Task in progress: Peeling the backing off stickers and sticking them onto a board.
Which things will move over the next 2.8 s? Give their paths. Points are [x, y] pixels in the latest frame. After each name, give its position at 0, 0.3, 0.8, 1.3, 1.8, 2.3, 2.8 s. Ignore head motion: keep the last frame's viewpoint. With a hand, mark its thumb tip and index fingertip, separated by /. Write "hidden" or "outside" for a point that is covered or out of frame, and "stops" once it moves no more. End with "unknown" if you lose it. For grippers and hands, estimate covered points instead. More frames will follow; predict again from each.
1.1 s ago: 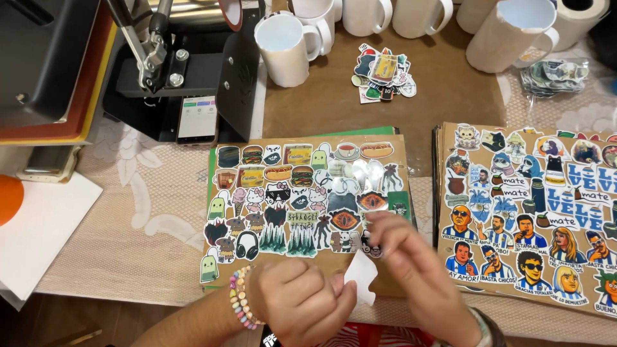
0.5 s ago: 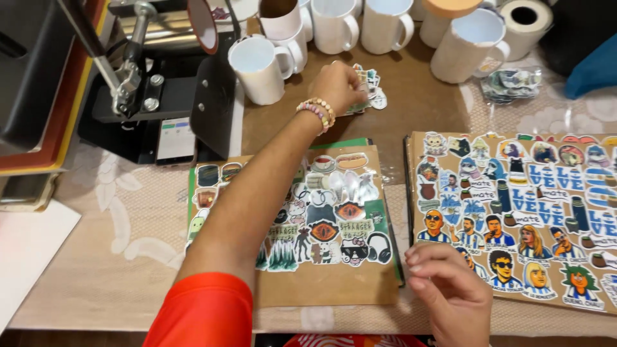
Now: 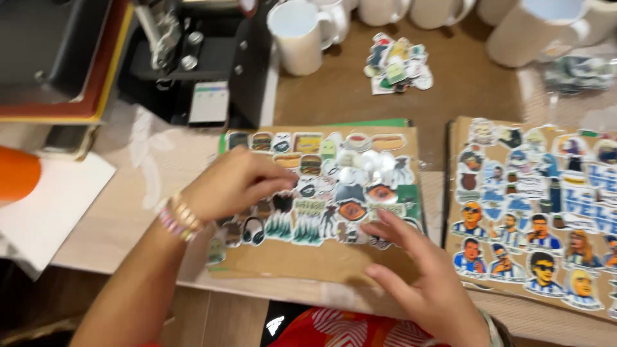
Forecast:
green ghost sticker with white back: [216, 254] [216, 254] [209, 254] [202, 259] [272, 291] [365, 283] [377, 224]
left hand: [291, 184]/[295, 183] [217, 252]/[221, 218] [220, 252]/[217, 246] [207, 258]/[209, 248] [276, 292]/[282, 283] [356, 292]/[355, 281] [370, 246]/[361, 222]
right hand: [366, 271]/[378, 210] [253, 257]/[236, 214] [240, 250]/[224, 208] [239, 251]/[221, 215] [321, 269]/[318, 229] [372, 269]/[371, 238] [440, 222]/[450, 194]

